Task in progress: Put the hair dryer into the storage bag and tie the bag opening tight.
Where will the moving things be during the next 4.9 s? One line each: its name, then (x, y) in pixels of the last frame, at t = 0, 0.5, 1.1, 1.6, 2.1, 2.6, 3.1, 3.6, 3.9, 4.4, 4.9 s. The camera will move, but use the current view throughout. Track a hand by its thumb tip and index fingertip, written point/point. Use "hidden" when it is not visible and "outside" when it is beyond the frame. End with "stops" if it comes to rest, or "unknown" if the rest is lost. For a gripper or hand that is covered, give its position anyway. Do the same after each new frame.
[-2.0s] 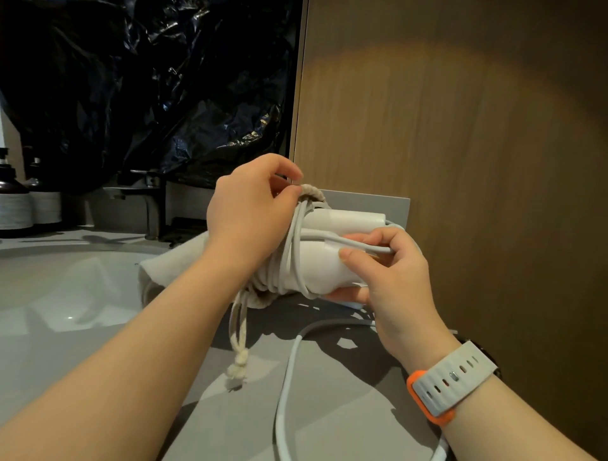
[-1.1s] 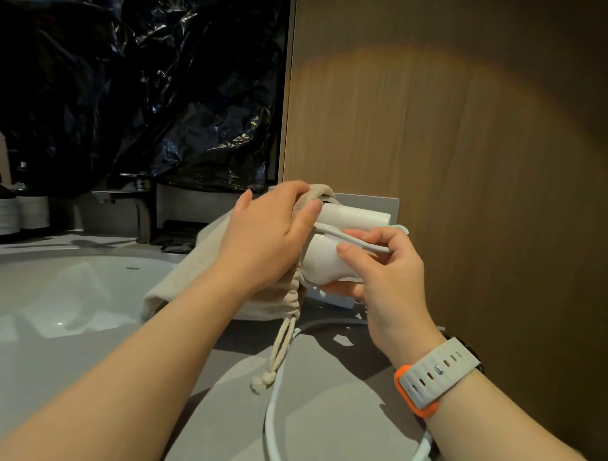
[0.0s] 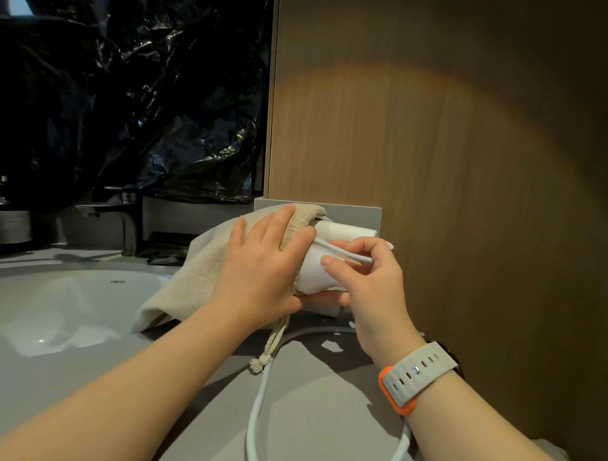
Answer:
folded white hair dryer with wrapped cord: (316, 260) (299, 245) (309, 252) (312, 266) (311, 283) (315, 272) (302, 326) (296, 353) (302, 352) (299, 325) (300, 229)
beige drawstring storage bag: (214, 266) (257, 289) (271, 304) (266, 312) (272, 322) (272, 318) (271, 328) (282, 310) (287, 311) (289, 295) (287, 275)
left hand: (303, 305)/(305, 238) (302, 290)/(290, 214) (306, 302)/(307, 226) (304, 316)/(310, 243) (298, 337)/(311, 232) (291, 278)/(305, 242) (307, 303)/(314, 286) (273, 366)/(253, 277) (266, 415)/(255, 304) (242, 340)/(247, 276) (252, 213)/(245, 185)
right hand: (321, 256)/(341, 245) (409, 230)/(395, 223) (328, 262)/(320, 244) (364, 260)/(365, 252) (390, 242)/(345, 236) (386, 236)/(358, 245) (366, 351)/(356, 317) (368, 387)/(391, 367) (378, 372)/(382, 328) (381, 330)/(377, 299) (345, 232)/(349, 218)

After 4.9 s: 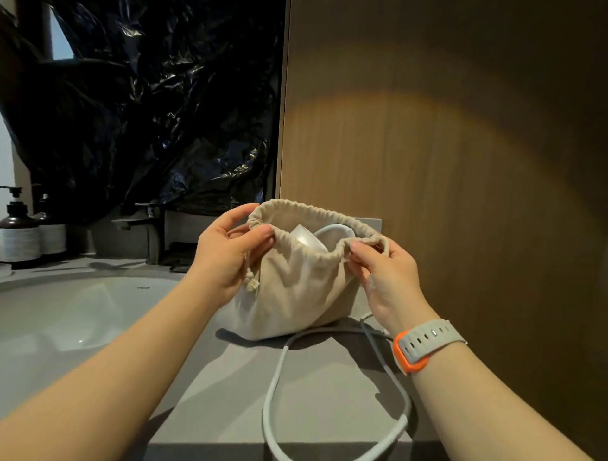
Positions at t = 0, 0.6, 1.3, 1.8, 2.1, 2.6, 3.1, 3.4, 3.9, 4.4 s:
beige drawstring storage bag: (299, 280) (298, 282) (294, 272) (292, 267) (294, 249) (297, 232) (294, 225) (290, 222) (295, 244) (296, 261)
left hand: (270, 228)/(264, 206) (288, 247)/(277, 221) (289, 216)/(288, 216) (273, 208)/(269, 210) (261, 188)/(257, 195) (254, 157)/(253, 160) (252, 149)/(250, 148) (237, 133)/(235, 132) (254, 158)/(251, 174) (260, 191)/(262, 199)
right hand: (348, 244)/(350, 232) (345, 241)/(346, 236) (328, 217)/(328, 216) (328, 206)/(322, 216) (339, 193)/(343, 212) (356, 159)/(357, 184) (362, 146)/(353, 168) (358, 138)/(346, 144) (352, 160)/(341, 165) (338, 219)/(342, 223)

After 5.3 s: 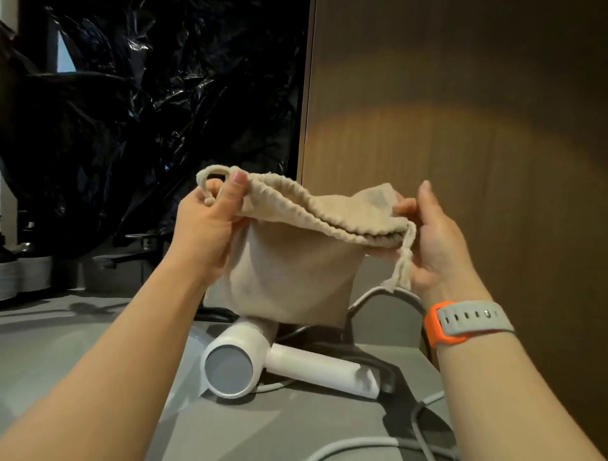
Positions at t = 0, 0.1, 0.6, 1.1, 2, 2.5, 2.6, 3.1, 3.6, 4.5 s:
beige drawstring storage bag: (299, 252) (288, 261) (308, 286) (327, 365) (339, 452) outside outside outside outside outside
left hand: (249, 167)/(246, 195) (253, 181)/(258, 202) (289, 207)/(281, 225) (268, 331)/(273, 356) (221, 453)/outside outside outside outside outside outside
right hand: (415, 186)/(398, 214) (387, 196)/(372, 218) (390, 277)/(384, 252) (444, 392)/(420, 364) outside outside outside outside outside outside

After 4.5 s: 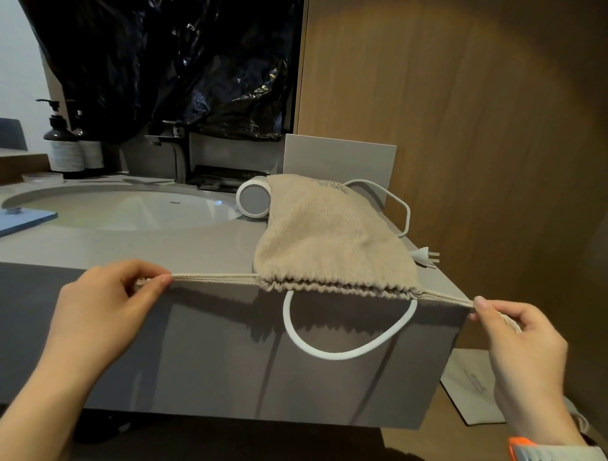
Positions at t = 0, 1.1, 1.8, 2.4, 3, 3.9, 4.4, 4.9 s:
left hand: (171, 277)/(174, 289) (223, 267)/(237, 287) (263, 273)/(276, 304) (261, 275)/(274, 293) (289, 275)/(286, 295) (272, 275)/(256, 292) (303, 273)/(289, 298) (294, 273)/(281, 294)
right hand: (476, 292)/(475, 299) (438, 289)/(446, 272) (406, 282)/(398, 289) (399, 284)/(403, 285) (370, 279)/(365, 287) (386, 284)/(382, 288) (349, 292)/(348, 297) (367, 280)/(357, 290)

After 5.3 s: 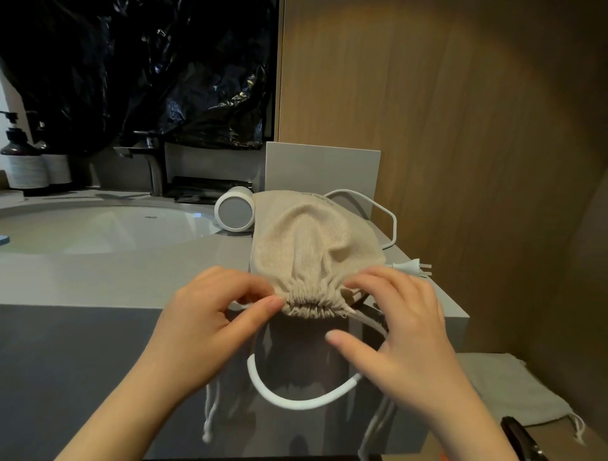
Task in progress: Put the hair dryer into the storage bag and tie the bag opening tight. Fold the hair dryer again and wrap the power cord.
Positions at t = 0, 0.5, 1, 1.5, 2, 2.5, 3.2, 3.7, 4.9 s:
beige drawstring storage bag: (312, 252) (314, 250) (312, 248) (328, 230) hidden outside outside outside outside
left hand: (283, 300)/(276, 293) (289, 197)/(287, 209) (298, 189)/(299, 196) (294, 161)/(298, 165) (503, 152)/(474, 176) outside (476, 413)/(464, 419) (456, 424)/(445, 418) (548, 338)/(535, 327)
right hand: (325, 334)/(332, 283) (328, 209)/(336, 206) (304, 225)/(323, 197) (357, 188)/(353, 172) (582, 231)/(599, 204) outside (511, 449)/(513, 436) outside/(476, 449) (598, 381)/(581, 364)

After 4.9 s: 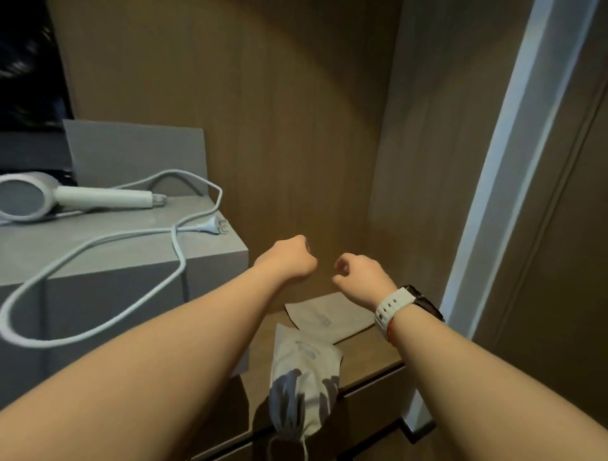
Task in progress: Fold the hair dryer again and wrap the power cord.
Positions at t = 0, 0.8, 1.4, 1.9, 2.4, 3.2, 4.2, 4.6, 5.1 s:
white hair dryer with loose cord: (43, 196) (43, 196) (53, 198) (46, 186) (29, 160) (42, 177) (40, 181) (37, 184) (33, 173)
left hand: (307, 254)/(306, 250) (93, 207)/(91, 175) (32, 172)/(22, 165) (31, 167)/(5, 152) (17, 139)/(23, 151) (15, 131)/(39, 143) (14, 145)/(25, 139) (22, 144)/(0, 133) (25, 135)/outside
right hand: (335, 274)/(333, 268) (151, 218)/(150, 211) (114, 192)/(115, 185) (109, 198)/(104, 183) (119, 163)/(114, 139) (148, 125)/(134, 135) (146, 143)/(144, 149) (139, 145)/(140, 146) (142, 140)/(144, 143)

